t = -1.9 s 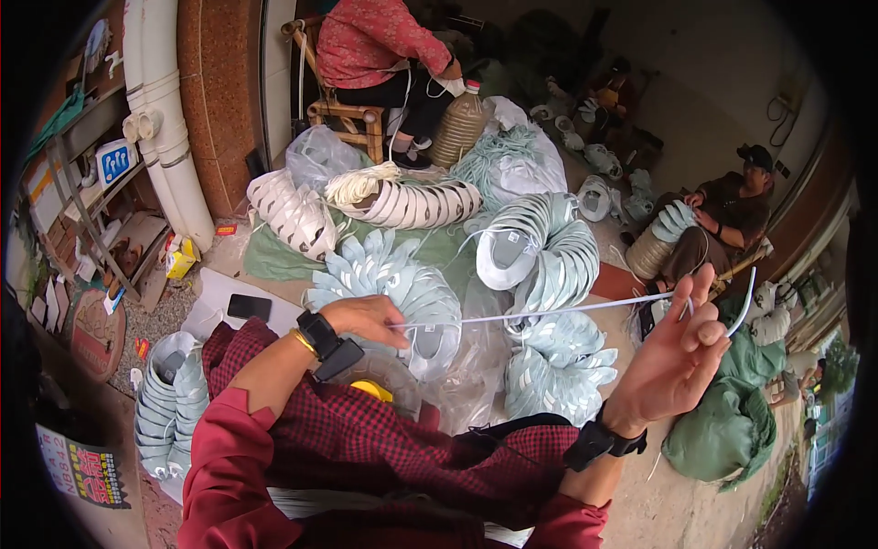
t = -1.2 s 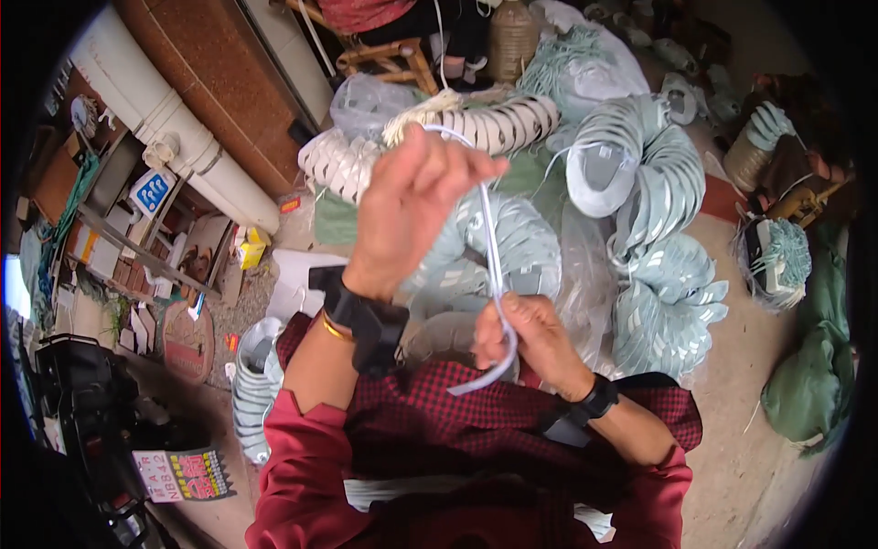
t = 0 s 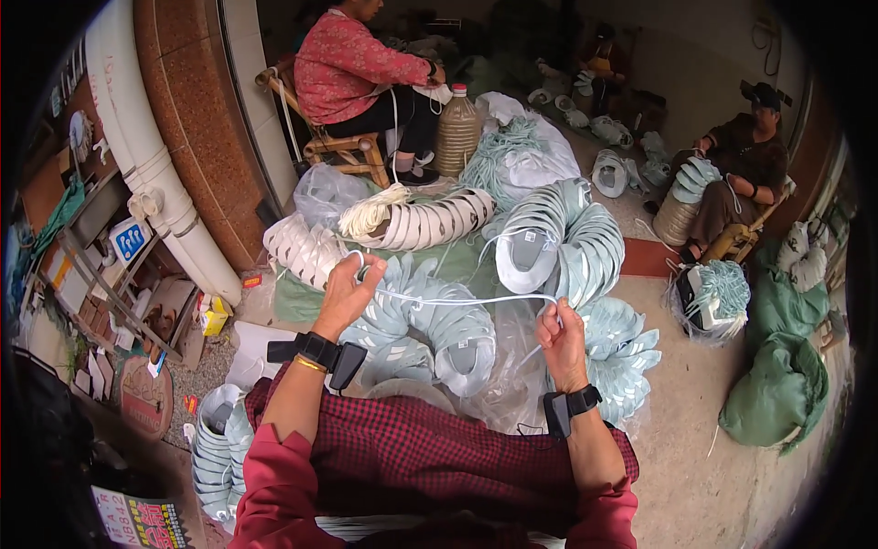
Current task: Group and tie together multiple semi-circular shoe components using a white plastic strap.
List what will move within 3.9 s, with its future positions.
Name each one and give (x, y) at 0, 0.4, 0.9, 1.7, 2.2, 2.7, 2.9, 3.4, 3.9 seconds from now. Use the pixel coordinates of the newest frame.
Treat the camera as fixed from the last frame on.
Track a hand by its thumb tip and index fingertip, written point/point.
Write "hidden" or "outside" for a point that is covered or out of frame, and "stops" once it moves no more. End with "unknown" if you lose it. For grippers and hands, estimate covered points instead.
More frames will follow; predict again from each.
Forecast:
white strap: (453, 301) (449, 336) (461, 358) (454, 319) (461, 294) (457, 297) (443, 303) (435, 354) (460, 355)
left hand: (382, 264)/(379, 267) (392, 272)/(404, 284) (465, 335)/(472, 350) (435, 300)/(419, 327) (413, 287)/(403, 313) (414, 289)/(408, 316) (414, 291)/(410, 317) (443, 317)/(438, 330) (470, 359)/(469, 369)
right hand: (565, 299)/(552, 315) (526, 315)/(511, 328) (474, 361)/(473, 366) (502, 335)/(495, 352) (595, 295)/(585, 302) (564, 303)/(552, 297) (532, 316)/(515, 317) (477, 359)/(463, 363) (464, 377)/(458, 389)

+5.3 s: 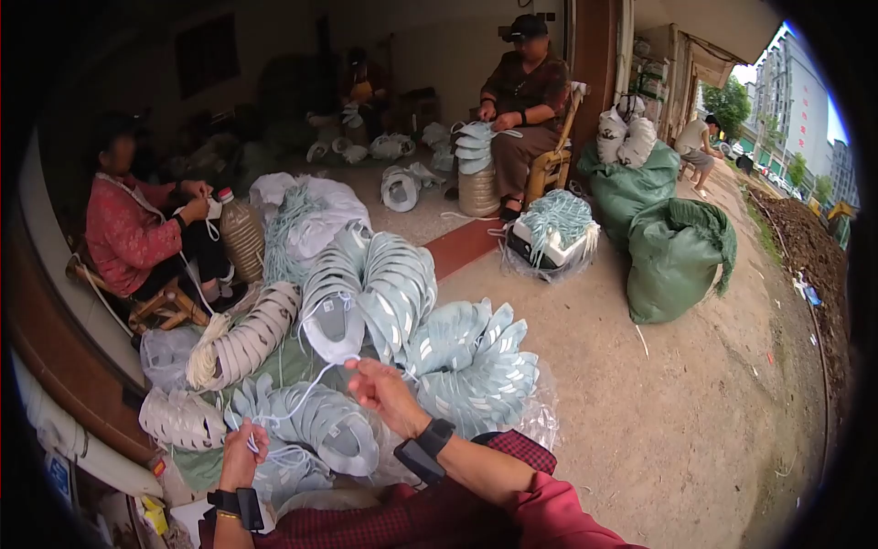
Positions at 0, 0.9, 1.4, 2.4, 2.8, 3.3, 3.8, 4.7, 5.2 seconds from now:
white strap: (295, 405) (304, 409) (413, 256) (452, 346) stops
short stack of light blue shoe uppers: (288, 469) (288, 469) (288, 469) (295, 478) (293, 480) (288, 489) (280, 488) (291, 449) (299, 459)
left hand: (248, 421)/(262, 434) (235, 421)/(243, 420) (264, 439)/(275, 436) (274, 485)/(273, 495) (282, 499)/(276, 497) (266, 505)/(262, 500) (249, 479)/(248, 458) (286, 460)/(275, 455) (293, 461)/(283, 469)
right hand: (361, 366)/(347, 368) (345, 380)/(342, 395) (407, 270)/(403, 280) (335, 473)/(340, 464) (321, 483)/(318, 477) (324, 470)/(320, 466) (313, 477)/(301, 458) (313, 423)/(314, 415) (328, 437)/(326, 424)

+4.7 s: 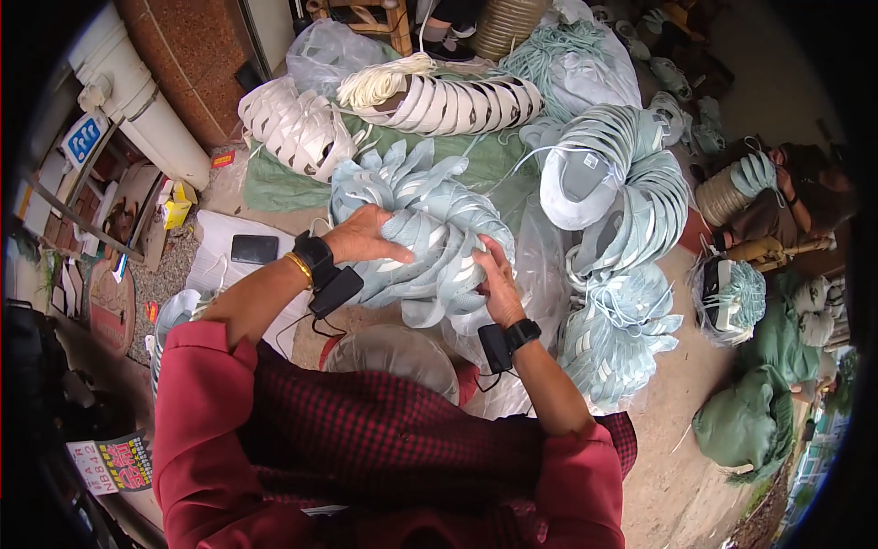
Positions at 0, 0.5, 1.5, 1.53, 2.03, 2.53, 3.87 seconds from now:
short stack of light blue shoe uppers: (428, 264) (423, 278) (407, 280) (407, 279) (393, 280) (391, 281) hidden
left hand: (408, 268)/(393, 247) (412, 273)/(390, 270) (406, 286)/(381, 274) (403, 289)/(378, 276) (344, 255)/(352, 239) (339, 277)/(339, 262) unknown
right hand: (473, 253)/(472, 239) (468, 275)/(467, 253) (453, 277)/(460, 252) (450, 278)/(459, 251) (425, 287)/(452, 247) (425, 290)/(450, 249) unknown

